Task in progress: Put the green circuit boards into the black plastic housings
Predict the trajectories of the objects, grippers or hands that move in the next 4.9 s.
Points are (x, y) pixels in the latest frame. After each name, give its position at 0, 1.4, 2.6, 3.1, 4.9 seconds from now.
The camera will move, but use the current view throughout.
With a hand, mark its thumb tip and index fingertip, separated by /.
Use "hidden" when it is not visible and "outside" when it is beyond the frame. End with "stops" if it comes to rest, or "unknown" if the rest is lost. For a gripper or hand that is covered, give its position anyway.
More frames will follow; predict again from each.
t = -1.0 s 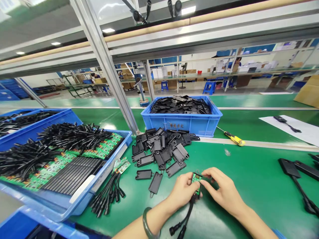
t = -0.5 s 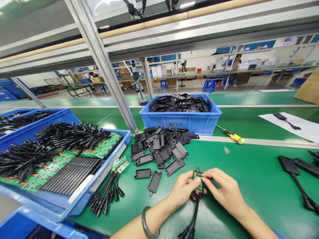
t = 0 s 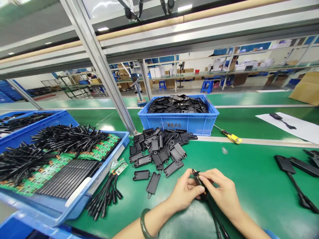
green circuit board with cables: (199, 183) (192, 173) (187, 171) (190, 173) hidden
black plastic housing: (199, 184) (192, 174) (188, 171) (191, 173) hidden
left hand: (207, 189)/(199, 180) (193, 171)/(194, 169) (199, 180)/(193, 168) (201, 185)/(196, 174) (127, 167)/(134, 161)
right hand: (202, 176)/(198, 177) (223, 153)/(223, 157) (198, 153)/(200, 151) (208, 160)/(206, 162) (214, 170)/(212, 158)

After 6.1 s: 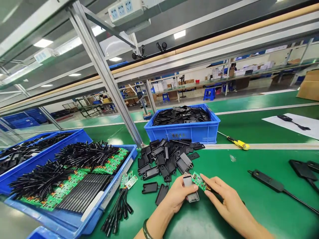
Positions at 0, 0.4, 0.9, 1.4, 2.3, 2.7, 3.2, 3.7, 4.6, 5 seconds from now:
green circuit board with cables: (199, 181) (198, 184) (195, 183) (195, 185) (192, 185) (194, 184) (200, 191) (200, 193) (196, 185) (195, 183)
black plastic housing: (191, 189) (192, 191) (194, 185) (195, 186) (192, 186) (194, 185) (199, 192) (199, 194) (195, 185) (194, 184)
left hand: (200, 187)/(197, 182) (188, 175)/(192, 176) (202, 190)/(194, 176) (196, 180)/(195, 178) (193, 180)/(191, 177) (199, 179)/(196, 179) (205, 194)/(207, 194) (204, 197)/(207, 198) (206, 194)/(196, 179) (204, 190)/(200, 180)
right hand: (206, 191)/(198, 176) (207, 192)/(201, 185) (206, 193)/(197, 186) (203, 194)/(196, 185) (199, 194)/(208, 206) (199, 192)/(210, 206) (205, 189)/(201, 189) (205, 189)/(204, 193) (196, 158)/(192, 155) (208, 161)/(203, 154)

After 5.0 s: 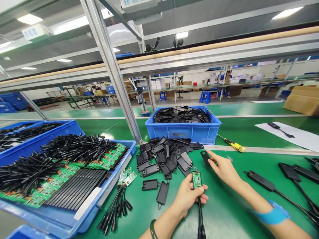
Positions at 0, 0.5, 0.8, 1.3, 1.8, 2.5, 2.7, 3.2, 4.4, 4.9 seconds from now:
black plastic housing: (197, 181) (200, 184) (202, 186) (206, 181) (225, 181) (253, 181) stops
black plastic cover: (206, 158) (201, 182) (202, 184) (207, 179) (225, 179) (253, 179) stops
green circuit board with cables: hidden hidden hidden hidden hidden (202, 173) (204, 168) (201, 172) (197, 178) (197, 181)
black plastic housing: hidden hidden hidden hidden hidden hidden (168, 152) (183, 160) (196, 178) (197, 181)
left hand: (207, 187)/(200, 178) (215, 200)/(207, 180) (213, 197)/(209, 180) (219, 210)/(205, 172) (164, 178)/(167, 171) (174, 175)/(182, 166) (168, 171)/(176, 163) (187, 159)/(183, 158) (202, 182)/(198, 168) (200, 175)/(198, 173)
right hand: (209, 160)/(203, 153) (204, 176)/(203, 173) (206, 173)/(203, 182) (206, 182)/(204, 171) (224, 179)/(220, 174) (210, 178)/(198, 182) (213, 177)/(204, 175) (210, 183)/(202, 174) (210, 187)/(202, 180) (205, 188)/(207, 187)

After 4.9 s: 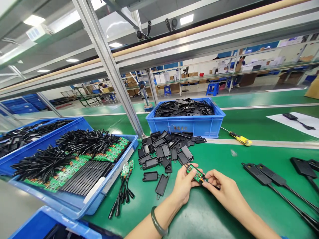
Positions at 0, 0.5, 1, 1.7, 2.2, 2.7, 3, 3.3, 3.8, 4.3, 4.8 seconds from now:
green circuit board with cables: (195, 174) (194, 173) (193, 173) (194, 173) (199, 179) (200, 180) (200, 180) (196, 175) (194, 171) stops
black plastic housing: (195, 175) (194, 174) (193, 174) (194, 173) (199, 180) (199, 181) (199, 182) (195, 176) (194, 172) stops
left hand: (198, 168)/(197, 166) (196, 167)/(193, 165) (194, 168)/(191, 166) (197, 168)/(194, 167) (204, 182)/(206, 179) (204, 184)/(207, 183) (203, 184)/(204, 185) (202, 172)/(199, 173) (204, 178)/(196, 168) (204, 176)/(197, 169) (206, 178)/(199, 169)
right hand: (204, 181)/(206, 181) (202, 183)/(211, 195) (201, 181)/(206, 194) (199, 182)/(208, 195) (206, 179)/(201, 177) (205, 178)/(204, 181) (204, 178)/(204, 183) (231, 152)/(231, 156) (200, 142)/(195, 138) (206, 156)/(202, 158) (207, 171)/(212, 176)

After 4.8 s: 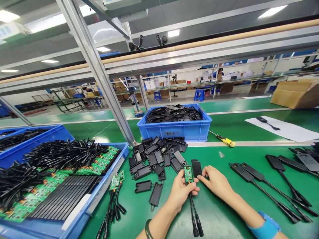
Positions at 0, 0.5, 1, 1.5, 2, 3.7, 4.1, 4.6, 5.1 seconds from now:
black plastic housing: (188, 175) (187, 175) (187, 175) (188, 176) (196, 183) hidden (235, 174) stops
black plastic cover: (197, 169) (197, 174) (197, 179) (203, 172) (196, 180) hidden (235, 173) stops
green circuit board with cables: hidden hidden hidden hidden hidden (115, 186) (202, 164) (199, 162) (190, 173)
black plastic housing: (176, 165) (176, 165) (176, 165) (176, 165) (176, 165) (176, 165) (180, 171) (183, 169) (188, 174)
left hand: (199, 181)/(192, 174) (199, 182)/(192, 174) (197, 182)/(190, 173) (200, 185)/(192, 174) (208, 198)/(202, 180) (103, 202)/(108, 194) (177, 176)/(181, 169) (183, 176)/(181, 166) (194, 180)/(187, 165)
right hand: (200, 175)/(204, 179) (196, 173)/(195, 169) (195, 187)/(194, 174) (206, 170)/(202, 163) (199, 175)/(200, 172) unknown

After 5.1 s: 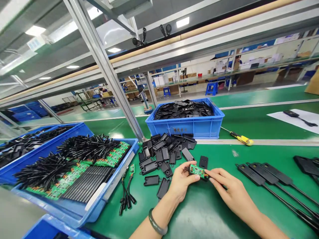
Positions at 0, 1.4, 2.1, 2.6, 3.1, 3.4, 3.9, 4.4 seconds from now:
green circuit board with cables: (198, 171) (195, 174) (200, 178) (201, 181) (201, 181) (197, 178) (194, 172) (199, 173)
black plastic housing: (196, 172) (195, 175) (200, 180) (201, 183) (201, 182) (198, 178) (195, 172) (201, 176)
black plastic cover: (203, 162) (203, 162) (203, 162) (203, 162) (203, 162) (203, 162) (201, 165) (205, 176)
left hand: (202, 178)/(195, 163) (195, 168)/(194, 167) (205, 180)/(204, 181) (206, 184)/(209, 186) (204, 185)/(205, 187) (203, 173)/(200, 175) (205, 178)/(197, 166) (213, 189)/(207, 174)
right hand: (212, 178)/(202, 172) (204, 182)/(209, 193) (207, 179)/(204, 180) (207, 180)/(203, 179) (207, 177)/(207, 183) (231, 152)/(231, 156) (208, 168)/(195, 163) (208, 167)/(208, 165)

